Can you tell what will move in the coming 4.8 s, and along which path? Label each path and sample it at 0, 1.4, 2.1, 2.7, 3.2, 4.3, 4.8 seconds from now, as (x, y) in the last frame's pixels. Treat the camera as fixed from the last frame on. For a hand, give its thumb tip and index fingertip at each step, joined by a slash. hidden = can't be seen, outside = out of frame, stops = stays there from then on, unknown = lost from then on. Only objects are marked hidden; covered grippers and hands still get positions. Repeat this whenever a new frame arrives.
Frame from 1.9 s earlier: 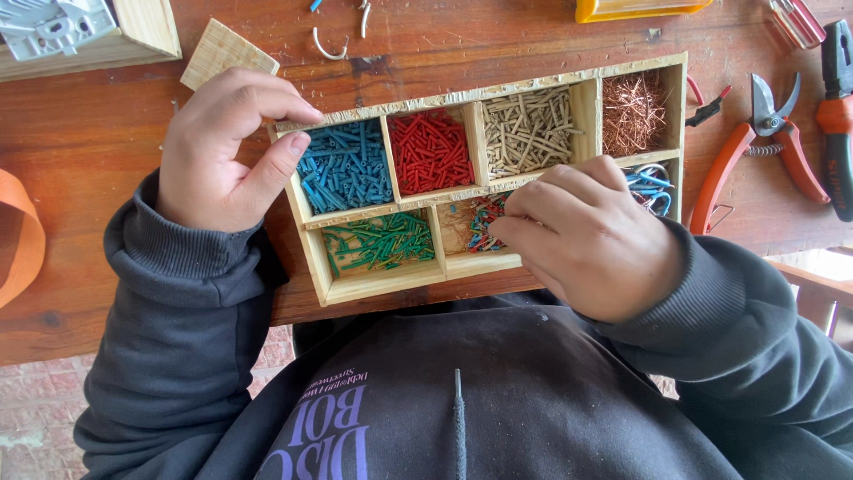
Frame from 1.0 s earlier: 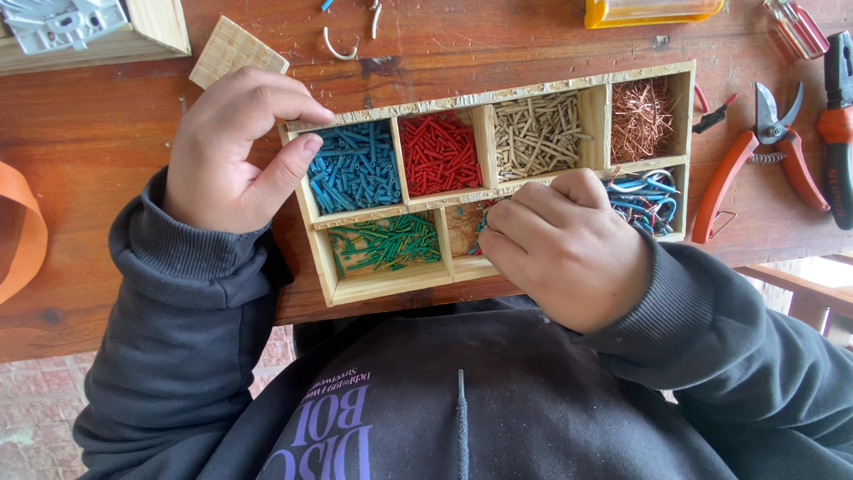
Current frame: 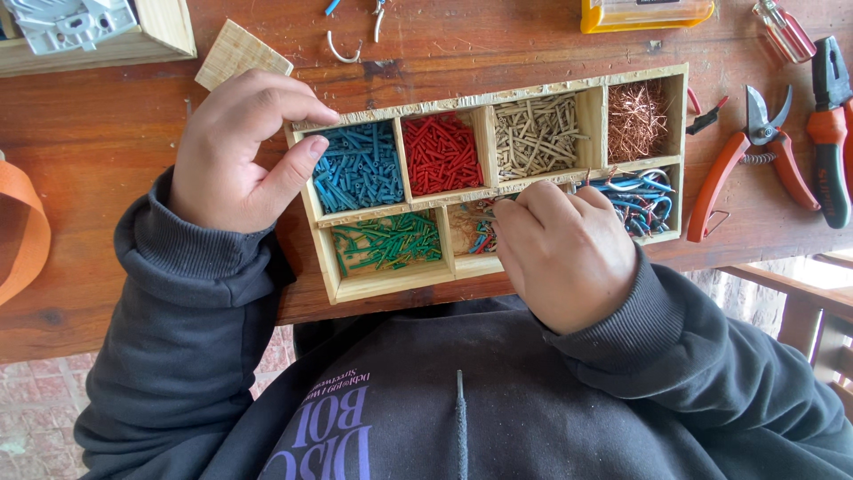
metal tweezers: hidden (428, 206) (506, 229) (485, 223) (522, 242) (583, 206) (584, 223)
left hand: (320, 131)/(329, 120) (326, 131)/(333, 120) (294, 106)/(313, 107) (293, 95)/(309, 96) stops
right hand: (503, 219)/(518, 239) (445, 212)/(450, 203) (539, 254)/(513, 242) (512, 248)/(495, 237) (572, 242)/(570, 249) (612, 206)/(612, 210) (578, 206)/(574, 209)

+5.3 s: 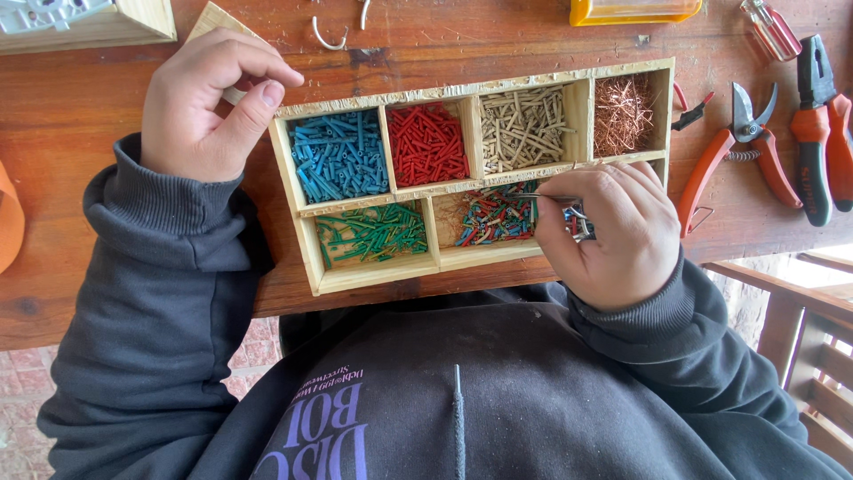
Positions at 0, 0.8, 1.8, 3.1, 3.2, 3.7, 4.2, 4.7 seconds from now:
metal tweezers: (544, 197) (556, 246) (546, 212) (646, 226) (659, 222) (759, 167) (740, 151) (773, 156)
short green wire piece: hidden hidden hidden (691, 281) (728, 271) (711, 119) (666, 123) (660, 131)
left hand: (276, 76)/(294, 84) (277, 76)/(293, 84) (277, 76)/(293, 84) (701, 249)/(693, 256) (743, 235)/(725, 249) (696, 111)/(714, 114) (653, 125)/(670, 117) (650, 136)/(665, 121)
right hand: (547, 192)/(549, 195) (598, 250)/(611, 252) (574, 229)/(568, 220) (674, 215)/(684, 208) (689, 210)/(696, 206) (765, 164)/(790, 139) (750, 149)/(788, 130) (763, 159)/(799, 150)

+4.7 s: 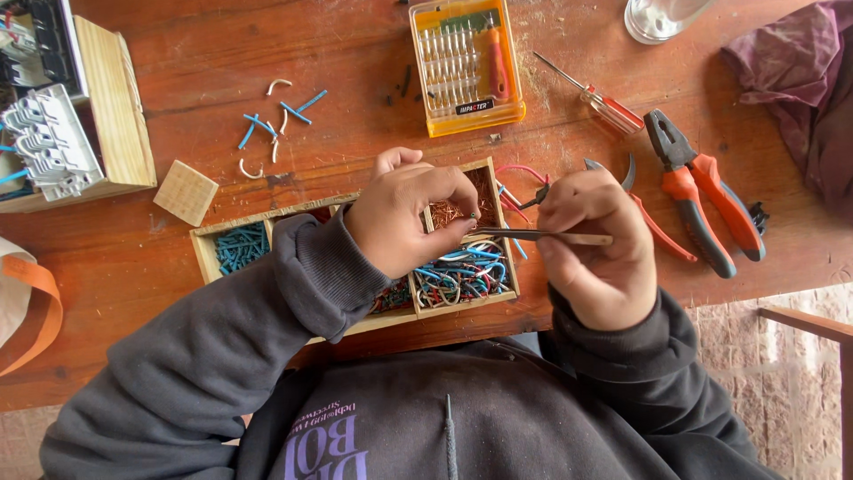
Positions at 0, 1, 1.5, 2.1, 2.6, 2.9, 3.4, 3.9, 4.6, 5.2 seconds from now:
metal tweezers: (540, 235) (485, 240) (515, 220) (490, 210) (490, 223) (490, 222) hidden hidden hidden (508, 225)
short green wire piece: (475, 217) (478, 211) (480, 208) (471, 202) (481, 217) hidden hidden hidden hidden (464, 183)
left hand: (472, 221)/(471, 210) (471, 221)/(467, 213) (476, 211)/(479, 205) (469, 206)/(467, 201) (477, 207)/(476, 212) (482, 210)/(480, 213) (492, 209)/(485, 212) (494, 195)/(485, 203) (498, 193)/(483, 207) (473, 192)/(468, 188)
right hand: (534, 237)/(556, 229) (500, 259)/(508, 248) (522, 217)/(507, 203) (515, 226)/(498, 205) (507, 226)/(495, 221) (512, 225)/(495, 219) (521, 229)/(501, 222) (511, 218)/(501, 216) (520, 226)/(510, 236) (505, 227)/(500, 215)

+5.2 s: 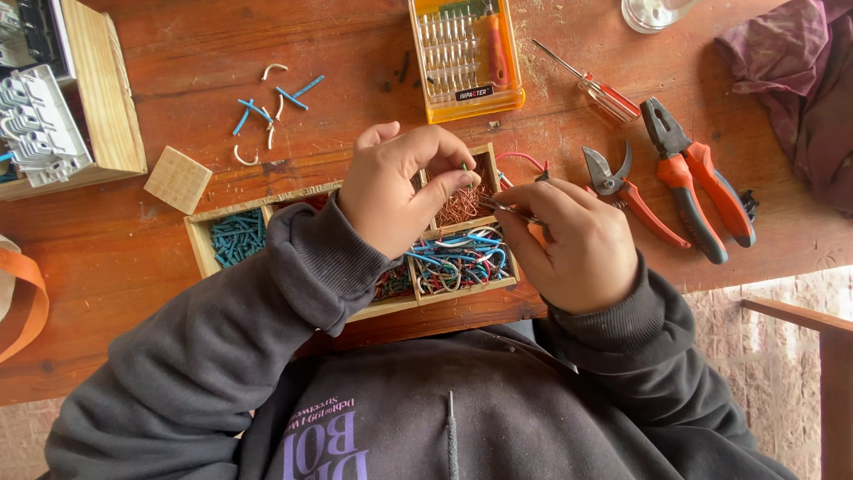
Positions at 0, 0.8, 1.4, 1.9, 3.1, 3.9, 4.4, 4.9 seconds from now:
metal tweezers: (509, 209) hidden hidden (480, 184) (493, 211) (382, 270) (383, 269) (420, 253)
short green wire piece: (465, 168) (466, 173) (453, 161) (457, 166) (356, 228) hidden hidden hidden
left hand: (474, 176)/(469, 173) (468, 179)/(464, 175) (457, 166)/(456, 164) (460, 172)/(461, 169) (345, 220)/(346, 217) (274, 296)/(252, 300) (220, 287)/(223, 290) (345, 276)/(354, 277)
right hand: (506, 212)/(501, 199) (486, 197)/(483, 197) (488, 200)/(484, 199) (483, 193)/(481, 188) (485, 210)/(476, 199) (397, 277)/(392, 269) (391, 268)/(394, 269) (404, 292)/(405, 293)

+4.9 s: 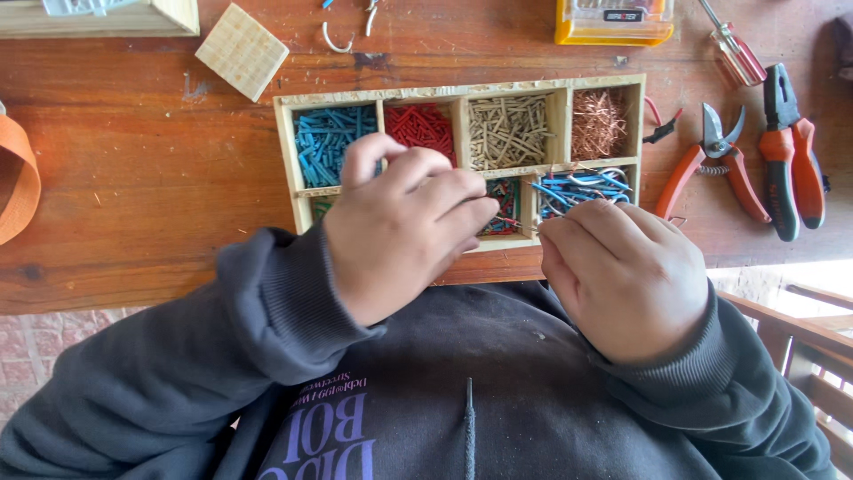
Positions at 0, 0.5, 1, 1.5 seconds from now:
metal tweezers: (548, 192) (608, 177) (676, 160) (669, 133)
short red wire piece: hidden (569, 192) (636, 156) hidden
left hand: (485, 204)/(495, 206) (562, 184)/(551, 190) (646, 106)/(631, 146) (655, 67)/(633, 114)
right hand: (547, 231)/(544, 232) (654, 199)/(664, 161) (626, 161)/(636, 165) (631, 134)/(639, 143)

